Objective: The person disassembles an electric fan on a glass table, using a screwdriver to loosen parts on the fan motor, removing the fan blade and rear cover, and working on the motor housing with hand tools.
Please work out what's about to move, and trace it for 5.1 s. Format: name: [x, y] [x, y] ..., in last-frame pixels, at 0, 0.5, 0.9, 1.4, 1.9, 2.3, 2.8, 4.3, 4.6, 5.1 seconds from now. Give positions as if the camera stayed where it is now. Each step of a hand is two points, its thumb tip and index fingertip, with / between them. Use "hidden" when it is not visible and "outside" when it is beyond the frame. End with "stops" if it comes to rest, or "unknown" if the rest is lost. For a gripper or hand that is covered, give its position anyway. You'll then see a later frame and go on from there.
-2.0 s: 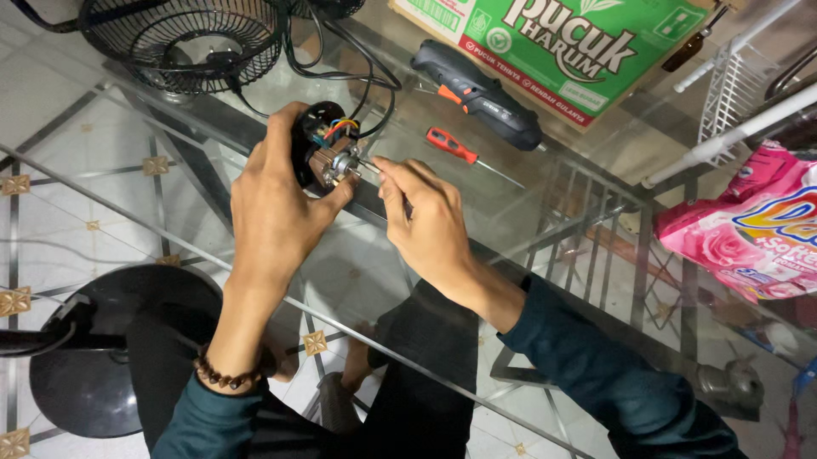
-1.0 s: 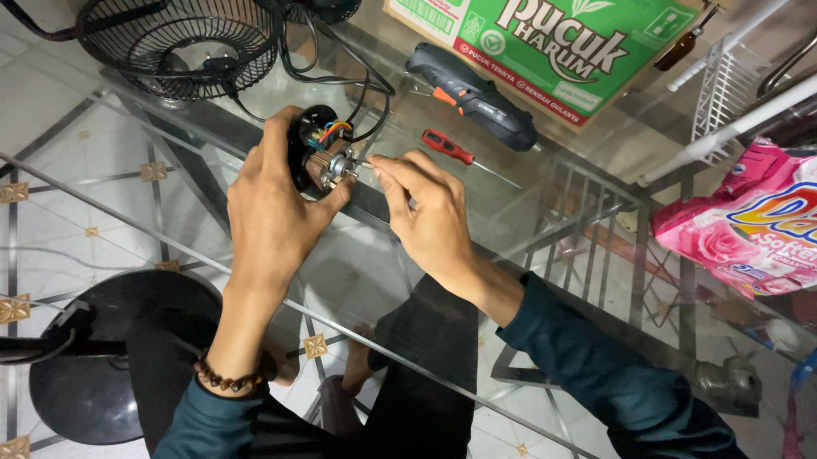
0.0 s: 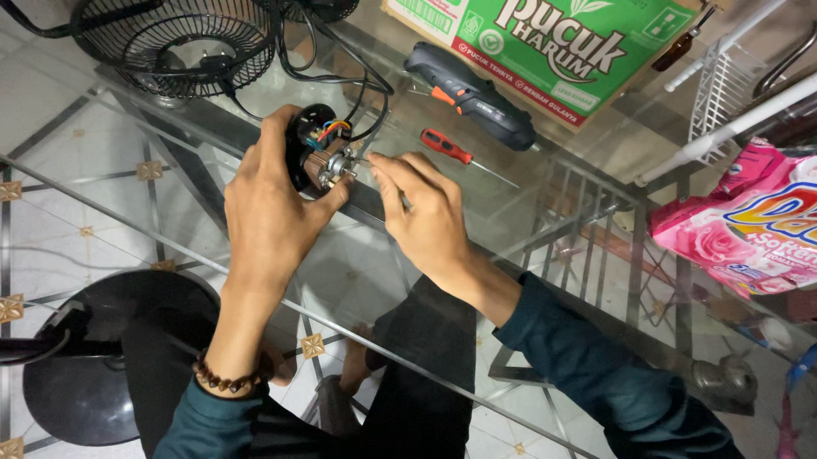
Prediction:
metal screwdriver bit: [364, 161] [367, 158] [403, 135] [376, 142] [368, 150] [366, 149] hidden [376, 158] stops
right hand: [380, 174]/[372, 154] [395, 174]/[379, 151] [399, 148]/[390, 149] [367, 151]/[363, 162] [360, 156]/[355, 171] [357, 157]/[356, 166] [364, 162]/[366, 149] [361, 166]/[365, 157] [358, 156]/[360, 160] [363, 162]/[363, 152]

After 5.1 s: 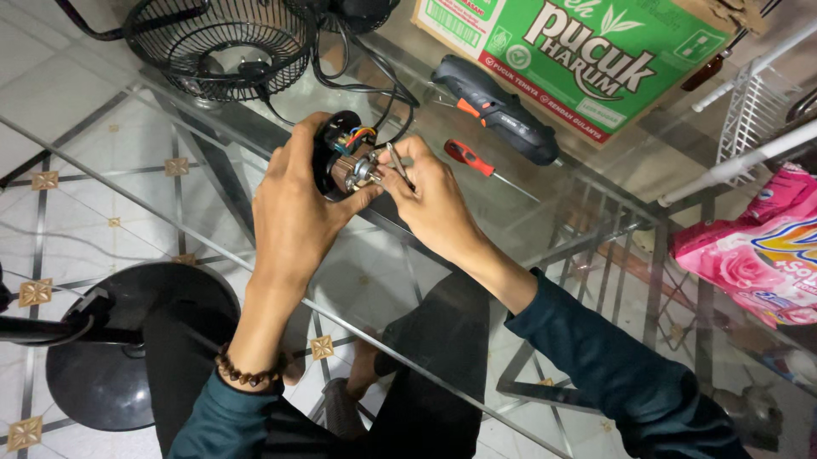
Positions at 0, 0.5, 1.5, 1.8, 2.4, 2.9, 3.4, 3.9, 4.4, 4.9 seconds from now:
small silver screw: hidden hidden hidden hidden hidden [379, 151] [380, 152] [380, 164] [446, 95] [434, 119]
right hand: [385, 169]/[385, 159] [381, 171]/[382, 168] [380, 167]/[381, 164] [383, 168]/[378, 162] [381, 169]/[389, 160] [385, 174]/[387, 178] [383, 171]/[384, 168] [390, 171]/[397, 160] [463, 100]/[468, 75] [445, 109]/[450, 110]

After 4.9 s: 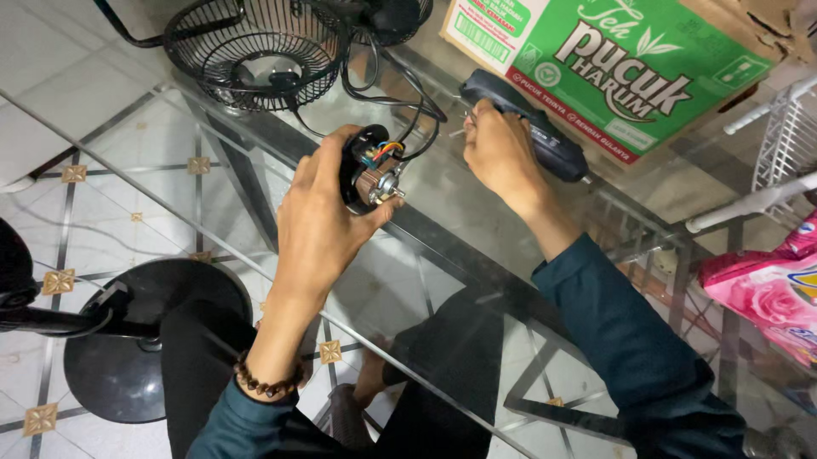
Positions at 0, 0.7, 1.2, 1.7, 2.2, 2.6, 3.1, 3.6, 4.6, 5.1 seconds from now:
right hand: [468, 122]/[474, 124] [472, 144]/[446, 135] [411, 208]/[405, 207] [408, 208]/[404, 211] [409, 208]/[405, 215] [410, 207]/[406, 220] [412, 210]/[408, 222] [403, 213]/[401, 192] [417, 207]/[416, 194] [428, 209]/[419, 191]

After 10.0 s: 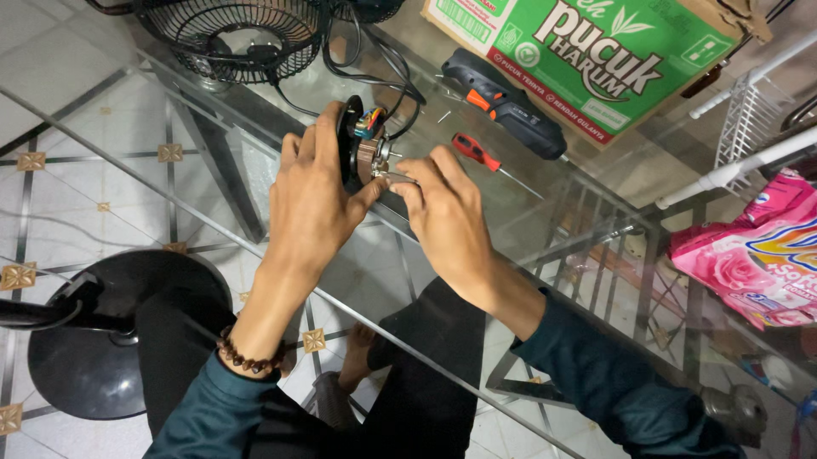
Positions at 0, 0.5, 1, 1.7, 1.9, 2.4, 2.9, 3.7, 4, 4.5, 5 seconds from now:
metal screwdriver bit: [400, 177] [391, 176] [393, 176] [400, 177] [395, 176] [402, 178] [389, 175] [426, 166] [422, 188] stops
right hand: [402, 182]/[403, 167] [415, 203]/[397, 167] [406, 186]/[400, 166] [410, 186]/[404, 170] [407, 188]/[400, 171] [402, 183]/[404, 168] [411, 195]/[393, 165] [418, 172]/[412, 171] [388, 180]/[387, 174] stops

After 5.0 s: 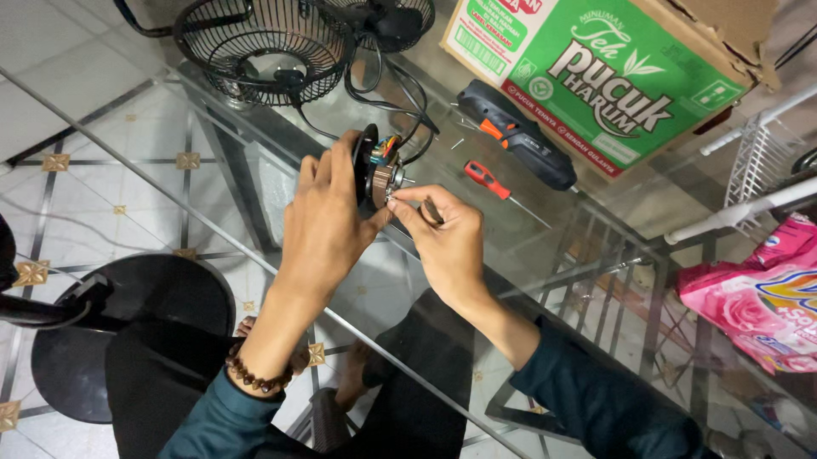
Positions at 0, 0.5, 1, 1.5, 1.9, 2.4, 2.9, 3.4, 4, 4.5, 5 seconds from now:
round black motor cover: [364, 164] [363, 163] [361, 163] [362, 163] [362, 168] [353, 164] [357, 165] [358, 163] [352, 162] [347, 161] [345, 149]
metal screwdriver bit: [433, 210] [430, 212] [429, 212] [433, 216] [506, 158] [483, 139] [496, 117] [454, 194] [441, 197] hidden hidden
small silver screw: hidden hidden [388, 196] [394, 201] [471, 142] [460, 148] stops
left hand: [389, 214]/[355, 133] [387, 212]/[354, 130] [388, 212]/[354, 130] [394, 213]/[354, 133] [394, 215]/[354, 135] [390, 215]/[345, 134] [392, 213]/[352, 135] [386, 211]/[352, 133] [383, 210]/[348, 134] [387, 197]/[339, 137] [362, 166]/[344, 147]
right hand: [393, 204]/[394, 197] [392, 204]/[395, 198] [393, 203]/[394, 199] [396, 209]/[403, 201] [482, 153]/[486, 149] [467, 144]/[468, 143] [478, 113]/[482, 112] [448, 200]/[444, 179] [428, 206]/[430, 170] [373, 210]/[395, 148] [375, 209]/[391, 148]

